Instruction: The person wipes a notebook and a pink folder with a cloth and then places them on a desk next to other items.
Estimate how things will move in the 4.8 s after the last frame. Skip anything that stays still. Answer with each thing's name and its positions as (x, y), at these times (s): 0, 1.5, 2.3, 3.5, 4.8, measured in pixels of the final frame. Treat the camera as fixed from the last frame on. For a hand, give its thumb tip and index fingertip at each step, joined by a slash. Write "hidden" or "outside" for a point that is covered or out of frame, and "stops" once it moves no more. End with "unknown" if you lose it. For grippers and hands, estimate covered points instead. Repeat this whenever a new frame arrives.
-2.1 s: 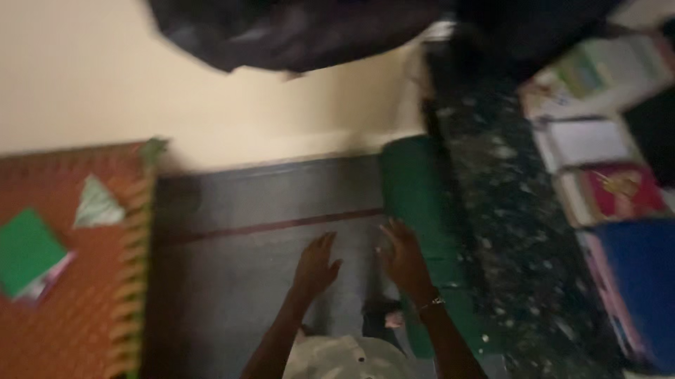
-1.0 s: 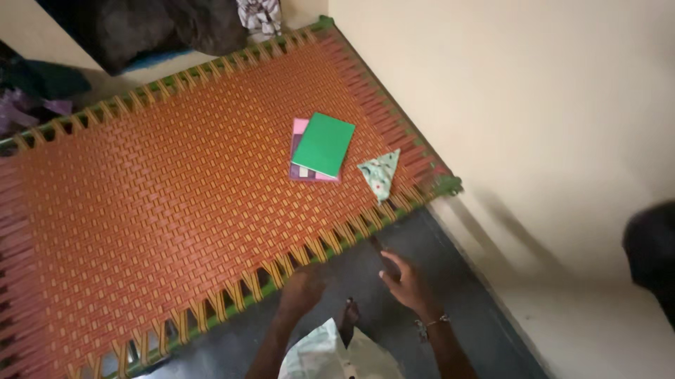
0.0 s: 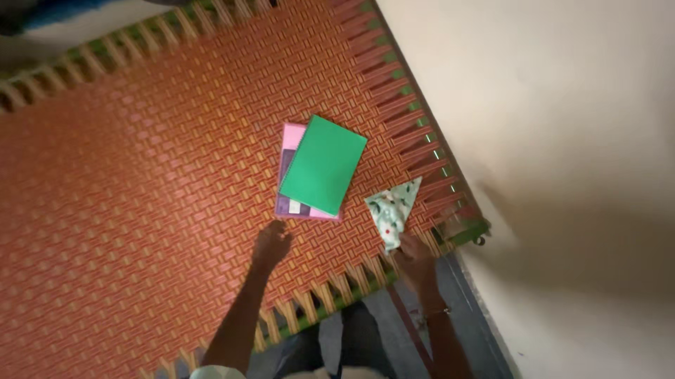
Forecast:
green spiral notebook: (324, 165) (368, 249) (413, 366) (378, 297) (356, 285)
pale green patterned cloth: (392, 211) (442, 244) (386, 230) (418, 302) (521, 296)
left hand: (291, 232)/(284, 222) (341, 281)/(332, 254) (383, 364)/(382, 309) (364, 289)/(364, 255) (280, 299)/(313, 257)
right hand: (393, 250)/(397, 234) (444, 247)/(452, 230) (384, 241)/(368, 219) (423, 318)/(423, 285) (515, 296)/(560, 297)

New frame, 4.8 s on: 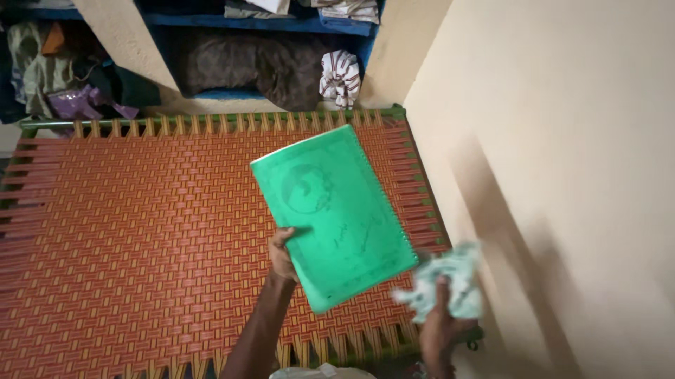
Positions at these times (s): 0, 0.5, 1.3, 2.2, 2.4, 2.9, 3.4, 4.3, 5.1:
green spiral notebook: (333, 216) (345, 223) (368, 278) (363, 236) (352, 229) (351, 210) (382, 243) (327, 290) (299, 263)
pale green patterned cloth: (445, 284) (374, 253) (395, 226) (365, 268) (358, 302) (356, 306) (425, 304) (376, 325) (343, 299)
left hand: (291, 228)/(315, 215) (306, 222)/(346, 222) (345, 248)/(361, 250) (322, 242)/(343, 247) (304, 228)/(334, 219) (349, 238)/(378, 247) (305, 241)/(329, 243) (303, 283)/(307, 284) (277, 292)/(271, 286)
right hand: (437, 276)/(474, 292) (349, 280)/(356, 250) (378, 218)/(378, 197) (329, 293)/(330, 263) (338, 338)/(329, 317) (382, 265)/(365, 270) (428, 262)/(420, 245) (355, 303)/(356, 293) (334, 287)/(336, 284)

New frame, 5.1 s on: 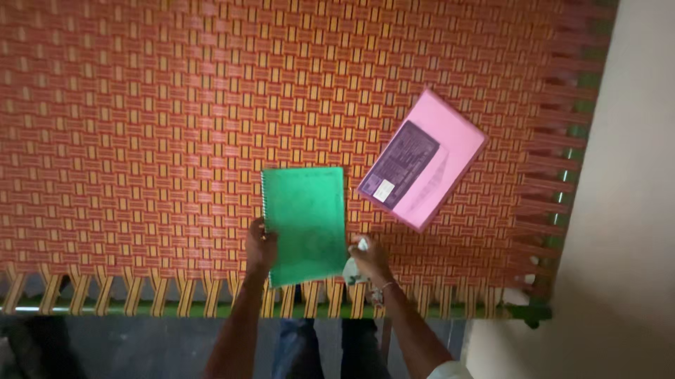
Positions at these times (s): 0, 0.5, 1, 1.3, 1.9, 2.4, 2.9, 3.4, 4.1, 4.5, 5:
green spiral notebook: (306, 224) (285, 244) stops
pink plastic folder: (424, 160) (424, 160) (407, 176) (426, 221) outside outside outside outside outside outside outside
pale green patterned cloth: (356, 265) (384, 262) (418, 272) (455, 304) outside outside outside outside outside outside outside
left hand: (273, 230)/(266, 218) (316, 209)/(306, 192) (353, 204)/(336, 189) (374, 235)/(374, 215) (398, 358)/(409, 304) outside/(427, 334) (377, 283)/(397, 260) (381, 290)/(417, 271) (387, 261)/(454, 246) (428, 286)/(488, 279) (415, 294)/(468, 282)
right hand: (348, 248)/(352, 238) (392, 242)/(379, 246) (418, 262)/(417, 256) (448, 288)/(443, 278) (415, 372)/(448, 349) (468, 299)/(461, 256) outside outside (589, 323)/(598, 299) outside (545, 353)/(599, 346)

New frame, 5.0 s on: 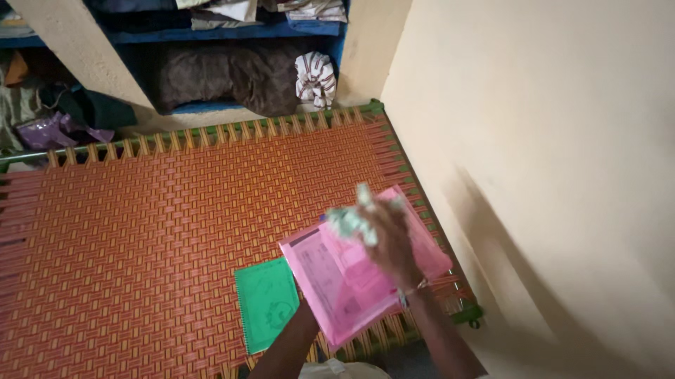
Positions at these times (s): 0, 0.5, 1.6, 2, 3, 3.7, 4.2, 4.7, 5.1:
pink plastic folder: (361, 265) (354, 257) (290, 263) (277, 309) (315, 310) (401, 326) (442, 370) outside outside
pale green patterned cloth: (353, 219) (302, 279) (344, 322) (346, 331) (359, 287) (359, 287) (359, 287) (359, 287) hidden
left hand: (315, 247)/(345, 240) (322, 249)/(352, 243) (247, 271)/(272, 254) (261, 329)/(263, 319) (292, 328)/(295, 314) (386, 361)/(404, 336) (407, 353)/(410, 349) outside outside
right hand: (357, 231)/(359, 211) (298, 300)/(293, 269) (330, 307)/(329, 291) (328, 328)/(332, 316) (349, 319)/(346, 303) (422, 351)/(421, 344) outside outside outside

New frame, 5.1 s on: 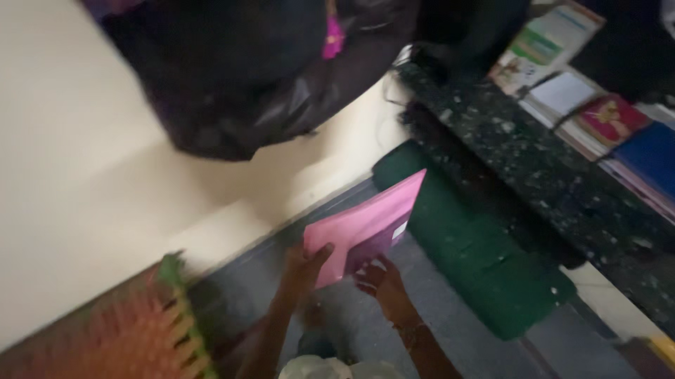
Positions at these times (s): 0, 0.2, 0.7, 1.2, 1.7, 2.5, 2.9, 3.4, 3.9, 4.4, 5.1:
pink plastic folder: (363, 228) (398, 210) (456, 145) (463, 87) (470, 65) (485, 34) (496, 28) (502, 31) (501, 36) (501, 36) hidden
left hand: (332, 245)/(327, 249) (370, 212)/(367, 216) (442, 118)/(439, 120) (479, 42)/(468, 47) (476, 35)/(470, 36) (481, 12)/(477, 7) (475, 17)/(470, 18) (471, 25)/(468, 25) (471, 46)/(470, 44) (424, 93)/(421, 97) (318, 238)/(306, 238)
right hand: (371, 266)/(376, 252) (397, 239)/(409, 235) (459, 150)/(464, 143) (479, 80)/(480, 76) (479, 49)/(482, 36) (479, 31)/(497, 15) (487, 23)/outside (487, 26)/(514, 4) (486, 53)/(497, 41) (439, 105)/(437, 91) (329, 223)/(310, 215)

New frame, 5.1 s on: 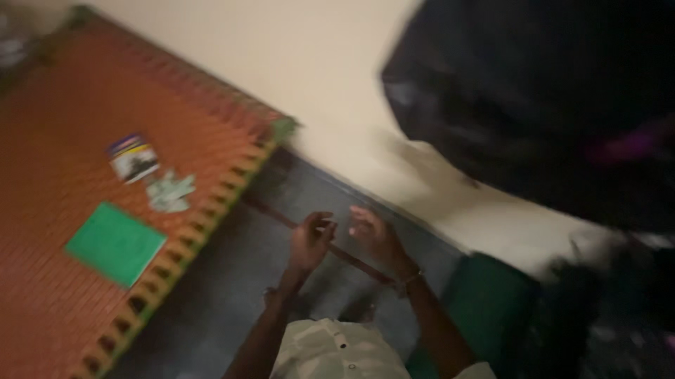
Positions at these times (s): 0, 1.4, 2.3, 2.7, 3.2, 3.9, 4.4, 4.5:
green spiral notebook: (116, 243) (116, 243) (103, 238) (105, 232) (115, 198) (236, 204) (334, 283) (354, 293)
left hand: (334, 226)/(331, 215) (75, 253)/(76, 255) (104, 260)/(104, 260) (98, 258)/(94, 254) (104, 229)/(112, 224) (206, 219)/(211, 202) (300, 264)/(316, 251) (320, 268)/(334, 258)
right hand: (350, 230)/(352, 208) (116, 210)/(113, 205) (143, 231)/(152, 229) (138, 224)/(145, 230) (139, 198)/(148, 195) (260, 231)/(261, 227) (343, 316)/(354, 305) (361, 328)/(377, 317)

